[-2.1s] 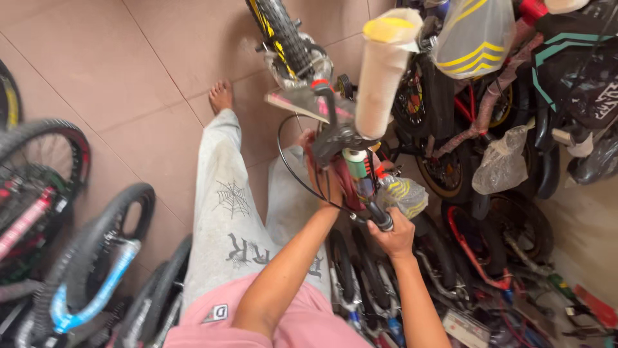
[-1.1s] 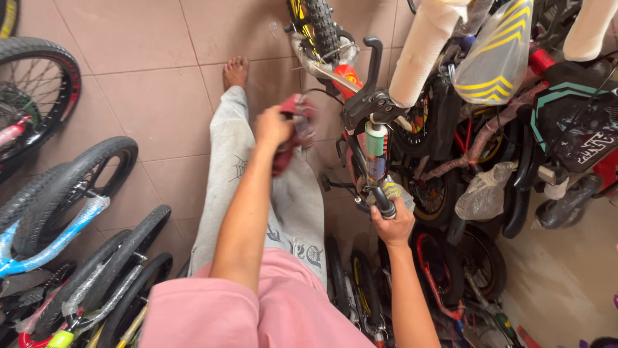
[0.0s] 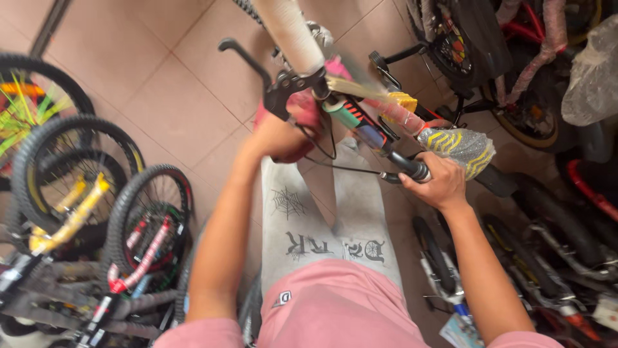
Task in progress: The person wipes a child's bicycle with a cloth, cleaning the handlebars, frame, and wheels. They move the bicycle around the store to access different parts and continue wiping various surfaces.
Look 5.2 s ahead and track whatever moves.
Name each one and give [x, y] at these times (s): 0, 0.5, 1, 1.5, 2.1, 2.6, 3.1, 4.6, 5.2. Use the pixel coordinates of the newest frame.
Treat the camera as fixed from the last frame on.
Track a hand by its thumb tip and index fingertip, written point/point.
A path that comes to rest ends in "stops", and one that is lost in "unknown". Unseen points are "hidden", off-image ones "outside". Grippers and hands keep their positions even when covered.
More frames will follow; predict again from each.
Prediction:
red child's bicycle: [386, 111] [392, 109] [391, 104] [397, 106] [361, 109] [343, 110] [327, 112] [347, 118] [364, 144]
maroon cleaning cloth: [295, 124] [278, 110] [291, 174] [336, 216] [461, 176] [466, 178] [438, 164] hidden [454, 126]
left hand: [312, 129]/[312, 117] [333, 135]/[337, 114] [298, 204]/[293, 184] [384, 273]/[377, 250] [231, 103]/[210, 104] unknown
right hand: [401, 175]/[419, 162] [386, 183]/[404, 168] [396, 189]/[416, 166] [345, 227]/[324, 225] [423, 169]/[431, 152] [453, 185]/[466, 179] [420, 171]/[432, 161] unknown

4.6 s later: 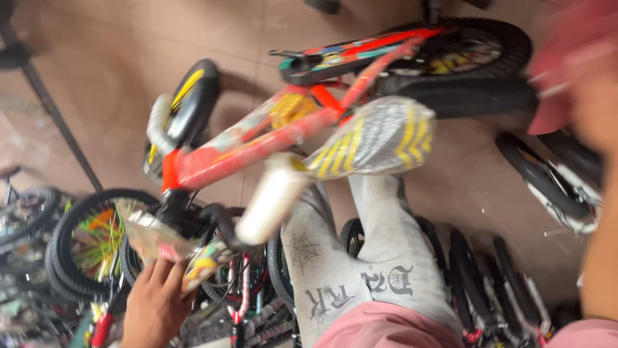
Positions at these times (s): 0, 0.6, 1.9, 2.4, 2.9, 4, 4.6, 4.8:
red child's bicycle: [270, 145] [310, 159] [376, 185] [378, 191] [392, 181] [386, 179] [395, 178] [401, 181]
maroon cleaning cloth: hidden [431, 49] [312, 86] [318, 85] [290, 70] [285, 75] [286, 73] [291, 75]
left hand: [192, 289]/[184, 259] [273, 296]/[267, 277] [338, 291]/[335, 277] [337, 298]/[332, 281] [222, 167]/[218, 165] [209, 126]/[224, 128] [240, 141]/[250, 142] [221, 119]/[238, 120]

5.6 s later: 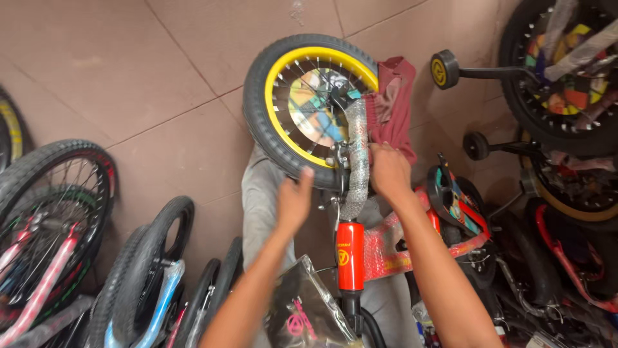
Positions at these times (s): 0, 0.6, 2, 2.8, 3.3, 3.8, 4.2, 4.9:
red child's bicycle: [391, 253] [381, 254] [371, 264] [402, 250] [395, 253] [395, 261] [391, 265] [350, 261]
maroon cleaning cloth: [391, 104] [397, 88] [363, 123] [364, 122] [362, 120] [376, 146] [398, 174] [382, 190]
left hand: [303, 158]/[298, 163] [242, 70]/[222, 76] [238, 124]/[226, 132] [268, 178]/[252, 185] [276, 193]/[259, 191] [331, 257]/[316, 215] [331, 303]/[309, 251] [276, 307]/[258, 252]
right hand: [370, 153]/[368, 143] [367, 125]/[356, 118] [354, 126]/[348, 116] [353, 122]/[347, 110] [353, 127]/[347, 116] [400, 200]/[396, 177] [432, 237]/[430, 222] [446, 236]/[436, 214]

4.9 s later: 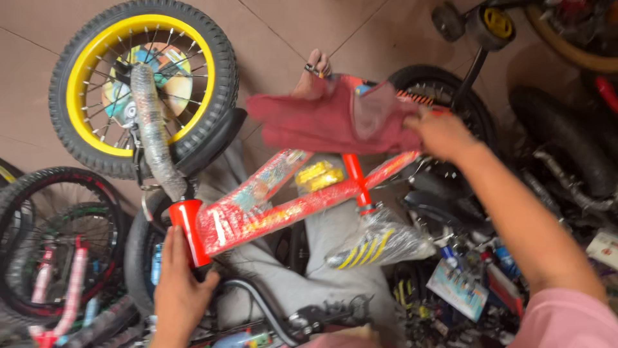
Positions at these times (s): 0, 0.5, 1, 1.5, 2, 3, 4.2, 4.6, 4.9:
red child's bicycle: [295, 208] [295, 209] [292, 214] [289, 211] [278, 208] [262, 207] [254, 204] [249, 201] [290, 193]
maroon cleaning cloth: [338, 118] [286, 56] [338, 49] [330, 58] [331, 94] [324, 119] [475, 135] [327, 136] [254, 208]
left hand: [214, 270]/[174, 226] [216, 252]/[172, 217] [213, 252]/[165, 220] [209, 252]/[158, 218] [206, 240]/[157, 208] [190, 231]/[140, 201] [184, 229]/[130, 201] [184, 227]/[129, 198] [188, 229]/[135, 199]
right hand: [428, 147]/[410, 125] [304, 142]/[287, 120] [384, 59]/[388, 38] [372, 94]/[374, 83] [313, 150]/[321, 131] [339, 174]/[336, 148] [495, 160]/[502, 151] [287, 213]/[277, 190] [340, 172]/[331, 160]

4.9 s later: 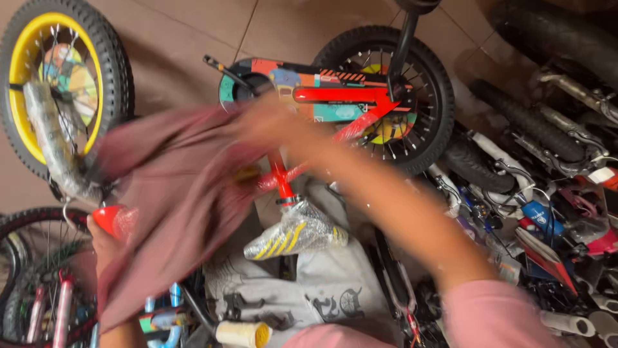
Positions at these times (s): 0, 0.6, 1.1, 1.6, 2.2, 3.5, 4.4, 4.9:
red child's bicycle: [261, 184] [229, 195] [220, 201] [223, 199] [221, 203] [223, 196] [242, 190] [229, 189]
maroon cleaning cloth: [174, 193] [401, 12] [178, 108] [420, 114] [397, 136] [438, 114] [438, 129] [443, 126]
left hand: [151, 236]/[89, 214] [147, 237]/[86, 213] [148, 234]/[87, 214] [148, 239]/[78, 219] [145, 238]/[77, 216] [139, 226]/[71, 202] [360, 57]/[351, 42] [358, 69]/[327, 63]
right hand: [271, 139]/[257, 128] [407, 43]/[411, 30] [237, 199]/[225, 181] [440, 147]/[448, 127] [352, 184]/[363, 161] [410, 164]/[427, 153] [402, 176]/[418, 162] [406, 171]/[423, 156]

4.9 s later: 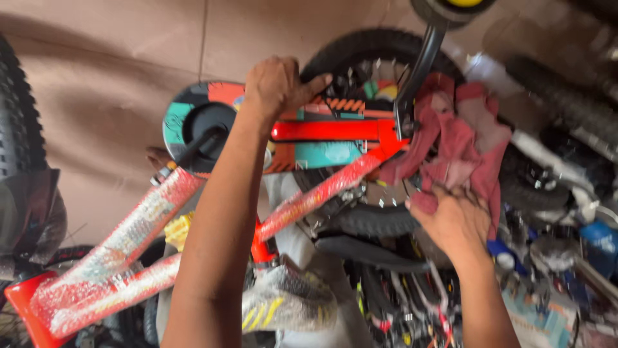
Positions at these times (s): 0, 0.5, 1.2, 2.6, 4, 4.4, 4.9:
red child's bicycle: [179, 266] [178, 268] [182, 266] [185, 269] [196, 265] [189, 270] [193, 266]
maroon cleaning cloth: [456, 145] [455, 143] [459, 141] [457, 149] [450, 170] [488, 175] [407, 189]
left hand: [330, 86]/[293, 79] [333, 104]/[294, 41] [332, 108]/[293, 65] [335, 119]/[289, 64] [341, 110]/[298, 84] [338, 110]/[297, 85] [359, 110]/[327, 39]
right hand: [408, 208]/[431, 185] [408, 207]/[431, 185] [411, 205]/[434, 183] [398, 211]/[421, 195] [376, 212]/[392, 213] [472, 233]/[477, 233] [458, 209]/[437, 190]

